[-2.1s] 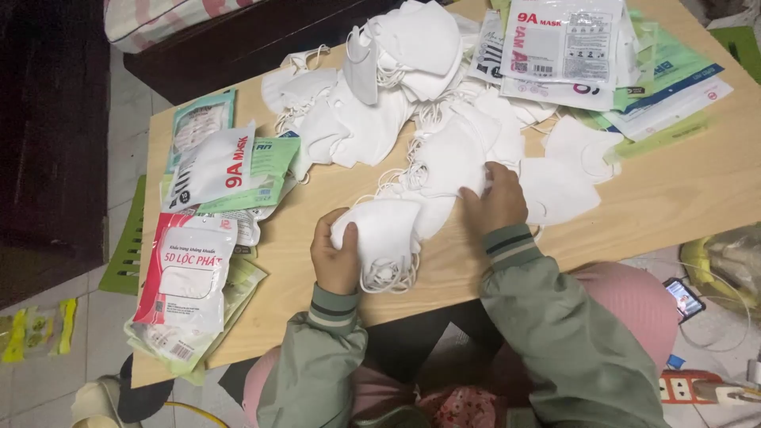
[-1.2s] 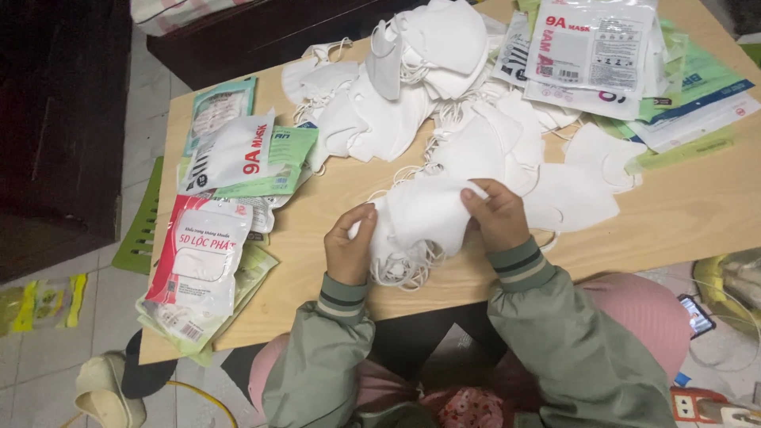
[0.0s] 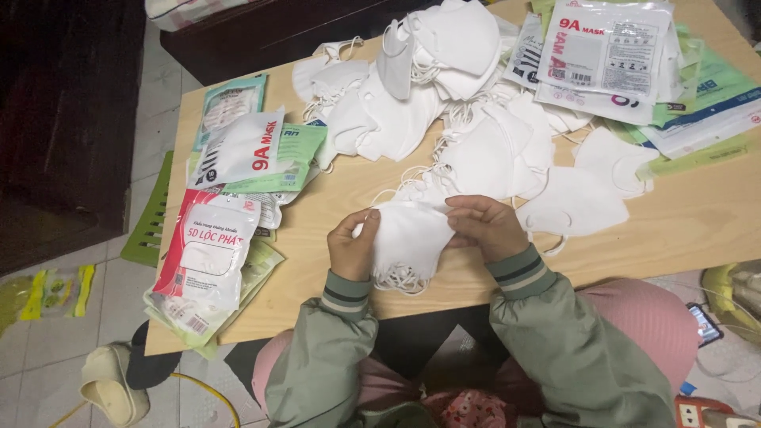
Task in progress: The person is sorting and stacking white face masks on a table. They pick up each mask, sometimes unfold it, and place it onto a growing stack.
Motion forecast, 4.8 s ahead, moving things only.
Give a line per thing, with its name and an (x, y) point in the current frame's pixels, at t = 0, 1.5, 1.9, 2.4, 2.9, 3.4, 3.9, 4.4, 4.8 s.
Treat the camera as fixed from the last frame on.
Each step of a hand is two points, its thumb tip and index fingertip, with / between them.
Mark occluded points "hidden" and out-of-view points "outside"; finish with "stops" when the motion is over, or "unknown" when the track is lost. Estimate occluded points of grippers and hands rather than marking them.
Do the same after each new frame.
stack of white face masks: (407, 241) (402, 239) (396, 233) (381, 229) (395, 228) (384, 214) (388, 212) (405, 239) (408, 227)
white folded face mask: (482, 160) (482, 160) (479, 159) (474, 178) (408, 216) hidden hidden hidden hidden
white folded face mask: hidden hidden hidden hidden hidden (457, 171) (460, 182) (430, 212) (420, 210)
left hand: (374, 214)/(374, 212) (370, 218)/(371, 213) (363, 212)/(361, 207) (338, 216)/(352, 209) (363, 215)/(361, 198) (350, 200)/(359, 185) (366, 186)/(365, 173) (391, 187)/(401, 190) (385, 194)/(388, 188)
right hand: (454, 220)/(449, 203) (475, 186)/(481, 179) (491, 187)/(514, 164) (517, 175)/(519, 170) (462, 187)/(463, 178) (478, 177)/(486, 168) (487, 155)/(486, 143) (446, 183)/(443, 174) (435, 194)/(435, 179)

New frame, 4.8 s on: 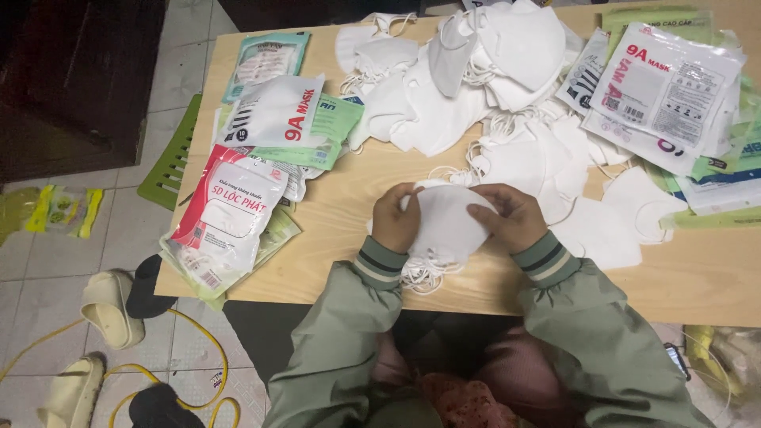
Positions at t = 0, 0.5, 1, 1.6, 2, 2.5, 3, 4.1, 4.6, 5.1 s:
stack of white face masks: (433, 235) (422, 219) (428, 231) (433, 233) (418, 235) (421, 235) (425, 248) stops
white folded face mask: hidden (482, 178) (440, 219) (442, 218) hidden hidden hidden hidden hidden hidden
white folded face mask: hidden hidden hidden (515, 165) (514, 173) (518, 181) (458, 226) (455, 238) (456, 238) (480, 219)
left hand: (415, 196)/(420, 190) (392, 183)/(394, 183) (395, 188)/(397, 195) (403, 191)/(410, 185) (401, 204)/(402, 200) (398, 200)/(400, 193) (415, 205)/(421, 197) (418, 219)/(427, 217) (423, 216)/(424, 219) (416, 206)/(408, 184)
right hand: (468, 209)/(471, 192) (519, 185)/(520, 180) (480, 214)/(481, 207) (483, 210)/(483, 202) (527, 189)/(556, 172) (554, 171)/(557, 169) (492, 209)/(489, 198) (484, 210)/(484, 205) (485, 208)/(485, 203) (519, 193)/(520, 187)

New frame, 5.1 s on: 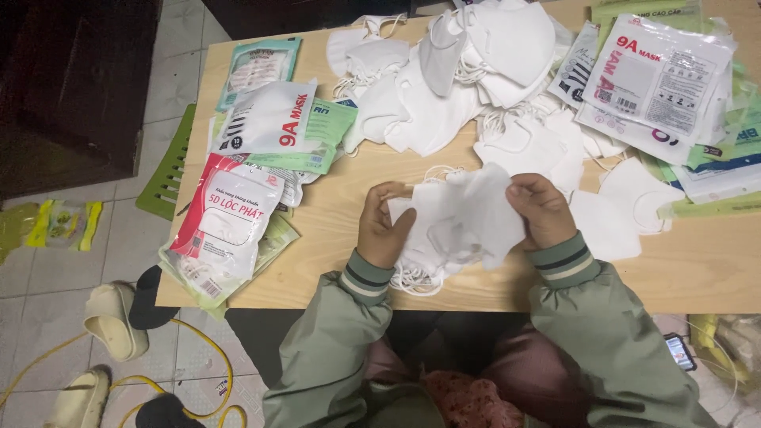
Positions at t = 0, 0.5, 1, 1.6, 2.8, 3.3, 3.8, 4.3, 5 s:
stack of white face masks: (419, 241) (421, 247) (421, 246) (424, 237) (426, 239) (427, 243) (428, 243) (419, 238) (363, 194)
white folded face mask: (476, 216) (448, 232) (447, 232) hidden hidden hidden hidden hidden hidden
white folded face mask: (514, 149) (514, 149) (514, 149) (521, 158) (491, 259) (475, 232) (478, 263) hidden hidden
left hand: (411, 206)/(402, 184) (412, 206)/(417, 202) (404, 205)/(411, 212) (402, 210)/(394, 209) (401, 210)/(414, 197) (408, 208)/(411, 202) (412, 209)/(415, 188) (397, 213)/(393, 183) (326, 189)/(321, 177)
right hand: (514, 188)/(515, 182) (479, 208)/(477, 202) (477, 209)/(474, 200) (544, 162)/(578, 134) (475, 215)/(467, 209) (488, 188)/(484, 177) (466, 217)/(459, 203) (506, 170)/(505, 156) (408, 242)/(444, 187)

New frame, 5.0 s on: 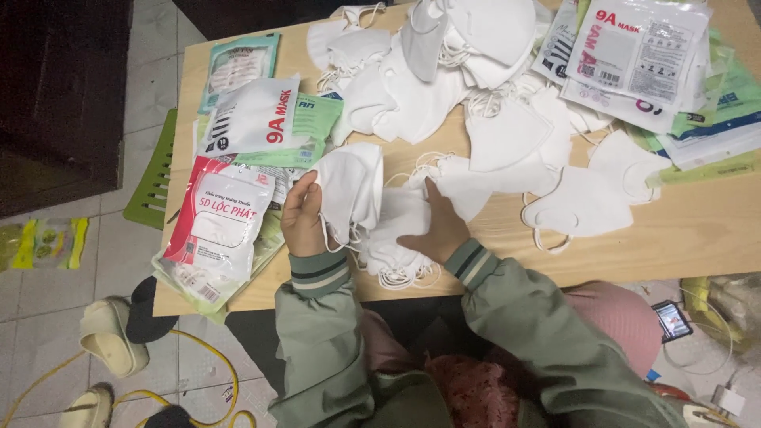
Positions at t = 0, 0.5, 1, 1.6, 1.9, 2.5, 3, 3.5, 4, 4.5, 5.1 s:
stack of white face masks: (350, 190) (356, 195) (347, 186) (337, 188) (344, 190) (346, 188) (329, 187) (377, 201) (334, 192) (340, 199) (404, 218)
small bunch of white face masks: (402, 226) (445, 184) hidden hidden hidden hidden hidden hidden hidden hidden hidden
white folded face mask: hidden hidden hidden (409, 212) (451, 179) (353, 184) hidden hidden hidden hidden hidden
white folded face mask: hidden hidden hidden hidden hidden (396, 220) (398, 211) (379, 192) hidden hidden hidden
white folded face mask: hidden hidden hidden hidden hidden hidden hidden hidden (403, 208) (426, 178) (405, 212)
left hand: (313, 187)/(307, 176) (316, 186)/(313, 176) (304, 183)/(300, 173) (302, 182)/(295, 172) (311, 186)/(308, 175) (316, 182)/(307, 174) (291, 183)/(291, 179) (370, 190)/(356, 177) (304, 182)/(298, 178) (311, 188)/(316, 181) (375, 197)/(374, 194)
right hand: (398, 234)/(429, 177) (454, 200)/(484, 150) (434, 228)/(450, 218) (419, 214)/(426, 189) (465, 176)/(471, 164) (409, 205)/(422, 186) (408, 212)/(416, 197) (404, 193)/(413, 181) (411, 206)/(425, 178) (453, 166)/(455, 161) (454, 175)/(482, 150)

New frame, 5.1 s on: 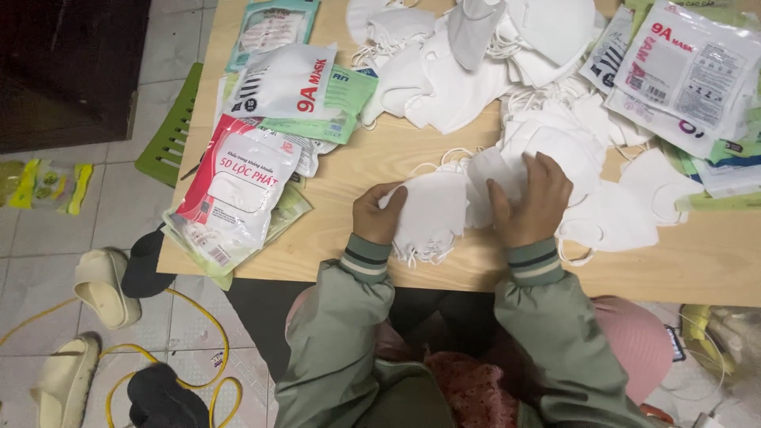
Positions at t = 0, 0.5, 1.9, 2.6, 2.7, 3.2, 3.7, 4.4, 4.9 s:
stack of white face masks: (428, 214) (431, 211) (385, 171) (406, 200) (418, 203) (362, 173) (350, 169) (363, 164) (405, 184)
white folded face mask: (497, 181) (501, 188) (388, 163) hidden hidden hidden hidden hidden hidden
white folded face mask: hidden hidden (418, 217) (474, 180) (440, 192) hidden hidden hidden hidden
white folded face mask: hidden hidden hidden hidden hidden (426, 205) (428, 201) (471, 161) (458, 187)
left hand: (401, 188)/(400, 185) (407, 187)/(407, 186) (348, 166)/(339, 143) (391, 175)/(388, 167) (412, 187)/(401, 170) (333, 163)/(324, 133) (327, 164)/(336, 151) (345, 154)/(344, 145) (364, 159)/(367, 152)
right hand: (490, 176)/(525, 154) (537, 179)/(537, 178) (424, 215)/(448, 188) (518, 184)/(521, 176) (487, 190)/(494, 186) (444, 208)/(458, 180) (467, 184)/(472, 177) (495, 167)/(505, 157) (491, 190)/(489, 175)

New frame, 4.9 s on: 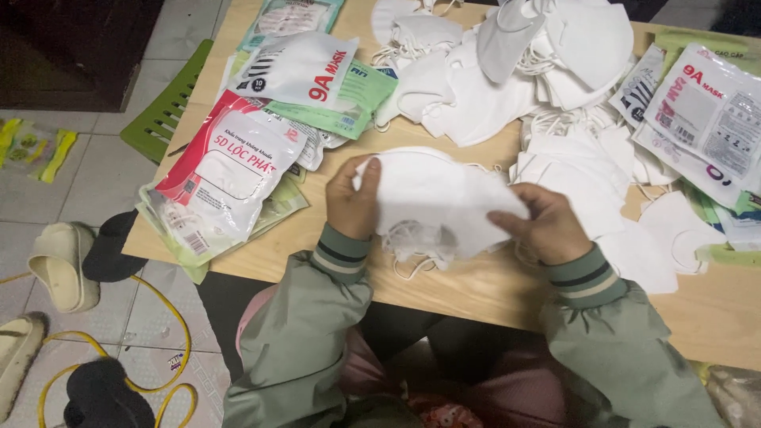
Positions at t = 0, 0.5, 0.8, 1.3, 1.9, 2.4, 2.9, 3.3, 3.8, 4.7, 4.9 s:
stack of white face masks: (410, 196) (438, 215) (402, 180) (390, 169) (430, 214) (387, 168) (384, 171) (419, 204) (441, 222) (442, 216) (438, 209)
white folded face mask: (464, 208) (445, 212) hidden hidden hidden hidden hidden hidden hidden hidden hidden
white folded face mask: hidden hidden (433, 234) (430, 226) (436, 211) hidden hidden hidden hidden hidden hidden
white folded face mask: hidden hidden hidden hidden hidden (428, 230) (472, 193) (498, 199) (526, 214) (447, 209) hidden
left hand: (373, 163)/(378, 158) (410, 175)/(420, 166) (369, 159)/(362, 130) (352, 153)/(358, 141) (421, 186)/(415, 173) (354, 153)/(348, 135) (351, 155)/(359, 146) (394, 172)/(396, 162) (433, 205)/(432, 194) (401, 183)/(413, 182) (391, 176)/(402, 174)
right hand: (497, 216)/(496, 201) (470, 223)/(472, 208) (469, 212)/(470, 196) (461, 221)/(469, 209) (479, 203)/(478, 193) (455, 231)/(464, 206) (509, 188)/(517, 164) (553, 186)/(551, 171) (589, 205)/(583, 178) (478, 233)/(478, 218) (493, 221)/(490, 214)

